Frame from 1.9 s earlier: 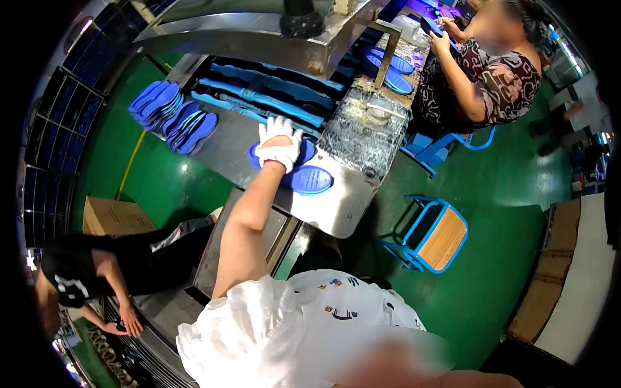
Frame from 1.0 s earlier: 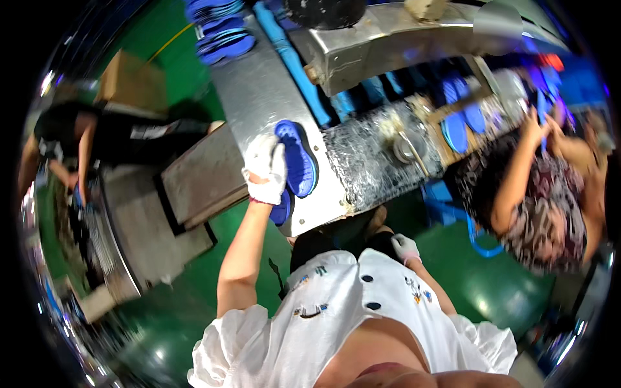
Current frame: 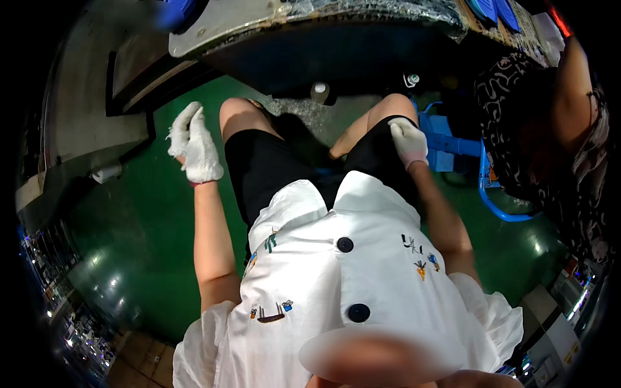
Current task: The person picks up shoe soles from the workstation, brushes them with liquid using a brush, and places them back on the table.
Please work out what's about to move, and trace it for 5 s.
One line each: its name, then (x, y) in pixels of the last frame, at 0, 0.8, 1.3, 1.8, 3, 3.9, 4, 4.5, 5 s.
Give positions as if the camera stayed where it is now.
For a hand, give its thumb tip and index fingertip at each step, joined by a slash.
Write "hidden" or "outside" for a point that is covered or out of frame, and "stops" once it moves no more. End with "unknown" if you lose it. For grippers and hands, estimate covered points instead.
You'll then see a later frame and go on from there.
wooden-handled brush: outside outside outside outside outside outside (455, 9) (377, 76) (376, 78)
blue shoe sole: hidden outside outside (261, 8) (291, 37) (240, 2) (231, 4) outside (254, 5)
left hand: (198, 113)/(196, 104) outside outside (246, 65)/(244, 56) (280, 61)/(282, 60) (256, 32)/(258, 25) (254, 30)/(252, 25) (284, 39)/(258, 29) (285, 45)/(263, 36)
right hand: (394, 124)/(392, 123) (342, 156)/(340, 160) (292, 177)/(294, 175) (418, 22)/(433, 13) outside (488, 17)/(493, 15) (482, 30)/(482, 22) (400, 88)/(408, 76) (400, 82)/(399, 73)

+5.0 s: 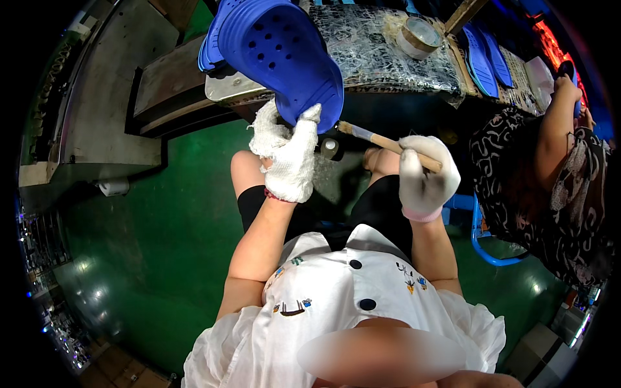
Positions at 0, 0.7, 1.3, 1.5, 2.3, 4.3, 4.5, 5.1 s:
wooden-handled brush: (388, 145) (406, 144) (374, 158) (366, 161) (367, 162) (381, 161) (369, 163) (363, 164)
blue shoe sole: (293, 66) (328, 56) (384, 72) stops
blue shoe sole: outside outside outside outside (288, 78) (344, 41) (367, 28) (367, 34)
blue shoe sole: (213, 41) (213, 41) (213, 41) (213, 41) (213, 41) (213, 41) (213, 41) (234, 16)
left hand: (315, 108)/(296, 96) (337, 99)/(322, 85) (325, 34)/(318, 25) (276, 39)/(270, 28) (283, 103)/(274, 99) (354, 61)/(330, 41) (368, 35)/(346, 23) (249, 29)/(202, 25)
right hand: (407, 148)/(407, 143) (427, 143)/(425, 141) (390, 156)/(388, 153) (380, 156)/(378, 154) (380, 156)/(379, 154) (397, 159)/(396, 157) (383, 160)/(383, 158) (375, 160)/(375, 159)

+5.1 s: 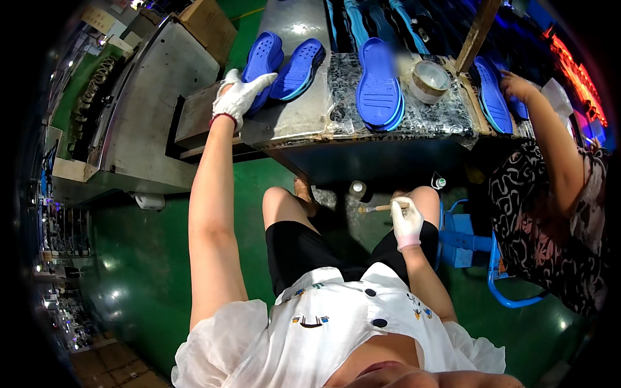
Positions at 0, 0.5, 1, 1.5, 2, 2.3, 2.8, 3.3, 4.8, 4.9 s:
wooden-handled brush: (381, 208) (380, 210) (380, 211) (381, 211) (383, 209) (404, 196) (391, 207) (376, 212) (383, 211) (383, 210)
blue shoe sole: (260, 66) (273, 65) (277, 68) (268, 85) (266, 131) (264, 145) (283, 153) (287, 154) (321, 99) (321, 99)
left hand: (274, 79)/(234, 71) (278, 88)/(247, 73) (265, 69)/(252, 67) (251, 86)/(240, 91) (256, 139)/(262, 136) (287, 164)/(263, 161) (312, 178)/(283, 174) (315, 179)/(285, 175) (272, 81)/(242, 80) (279, 85)/(251, 82)
right hand: (393, 204)/(394, 202) (392, 206)/(392, 204) (391, 205)/(391, 204) (391, 205)/(391, 204) (394, 204)/(394, 202) (427, 203)/(425, 195) (404, 215)/(406, 210) (392, 220)/(393, 216) (400, 212)/(400, 207) (399, 213)/(399, 208)

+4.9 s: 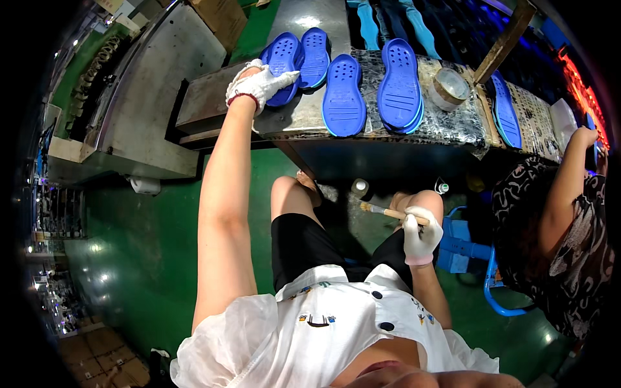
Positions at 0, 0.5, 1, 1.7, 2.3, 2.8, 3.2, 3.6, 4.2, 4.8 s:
wooden-handled brush: (393, 212) (411, 203) (410, 208) (404, 220) (404, 222) (428, 210) (459, 176) (481, 119) (466, 88) hidden
blue shoe sole: (282, 67) (276, 82) (305, 123) (306, 125) (311, 126) (318, 103) (345, 82) stops
blue shoe sole: (265, 55) (265, 55) (265, 55) (265, 55) (265, 55) (265, 55) (265, 55) (265, 55) (273, 81) (199, 99)
left hand: (296, 76)/(265, 70) (287, 96)/(266, 99) (323, 146)/(291, 145) (324, 151)/(295, 149) (329, 154)/(296, 150) (321, 120)/(295, 115) (335, 74)/(320, 69) (289, 100)/(267, 87) (255, 96)/(250, 96) (220, 124)/(205, 122)
right hand: (409, 217)/(409, 212) (433, 216)/(432, 207) (424, 220)/(431, 215) (429, 228)/(428, 224) (421, 230)/(424, 225) (446, 222)/(450, 217) (464, 207)/(472, 194) (479, 146)/(486, 133) (462, 114)/(471, 99) (352, 104)/(351, 94)

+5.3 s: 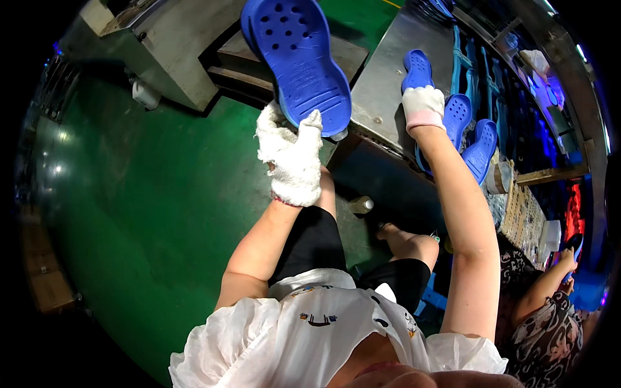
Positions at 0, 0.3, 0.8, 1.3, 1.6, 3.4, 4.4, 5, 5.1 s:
blue shoe sole: (480, 150) (480, 150) (480, 150) (471, 162) (465, 169) (523, 230) (573, 289) stops
blue shoe sole: (417, 76) (440, 81) (492, 161) (476, 156) (471, 158) (522, 226) (525, 268) (510, 276) (521, 278)
blue shoe sole: (423, 165) (423, 165) (423, 165) (423, 165) (428, 178) hidden hidden hidden hidden
blue shoe sole: (454, 118) (454, 118) (454, 118) (454, 118) (450, 158) hidden (539, 223) stops
blue shoe sole: (299, 64) (346, 73) (479, 124) (470, 136) (469, 149) (532, 220) (460, 240) (451, 236) (448, 233)
left hand: (313, 114)/(282, 100) (334, 121)/(310, 105) (434, 127)/(423, 108) (432, 121)/(416, 102) (436, 142)/(424, 119) (515, 219)/(505, 204) (422, 245)/(412, 240) (411, 241)/(404, 240) (410, 239)/(403, 237)
right hand: (414, 102)/(414, 103) (458, 124)/(464, 121) (474, 193)/(478, 192) (482, 190)/(487, 183) (464, 175)/(469, 166) (565, 232)/(571, 241) (500, 286)/(503, 277) (477, 302)/(489, 286) (487, 304)/(498, 286)

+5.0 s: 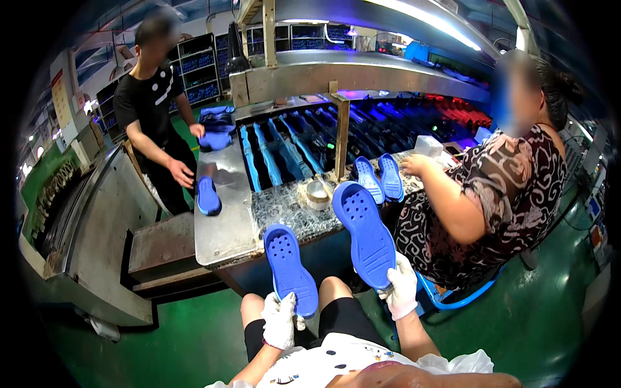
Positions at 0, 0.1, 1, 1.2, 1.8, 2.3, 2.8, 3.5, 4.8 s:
blue shoe sole: (367, 234) (369, 225) (352, 31) (302, 47) (302, 47) hidden hidden hidden hidden
blue shoe sole: (290, 270) (289, 270) (274, 255) (251, 258) (288, 213) (335, 52) (318, 49) hidden hidden
blue shoe sole: (214, 141) (214, 141) (214, 141) (214, 141) (214, 141) (214, 141) (214, 141) (262, 195) (219, 213)
left hand: (290, 295)/(289, 298) (289, 294)/(287, 297) (276, 283)/(274, 286) (260, 282)/(259, 285) (296, 246)/(287, 248) (277, 283)/(274, 281) (246, 247)/(241, 239) (243, 260)/(239, 257) (239, 262)/(240, 262)
right hand: (388, 270)/(388, 251) (391, 263)/(389, 244) (389, 45)/(379, 53) (348, 73)/(338, 76) (319, 259)/(311, 254) (376, 64)/(363, 71) (320, 276)/(316, 282) (349, 217)/(351, 200) (343, 184)/(345, 181)

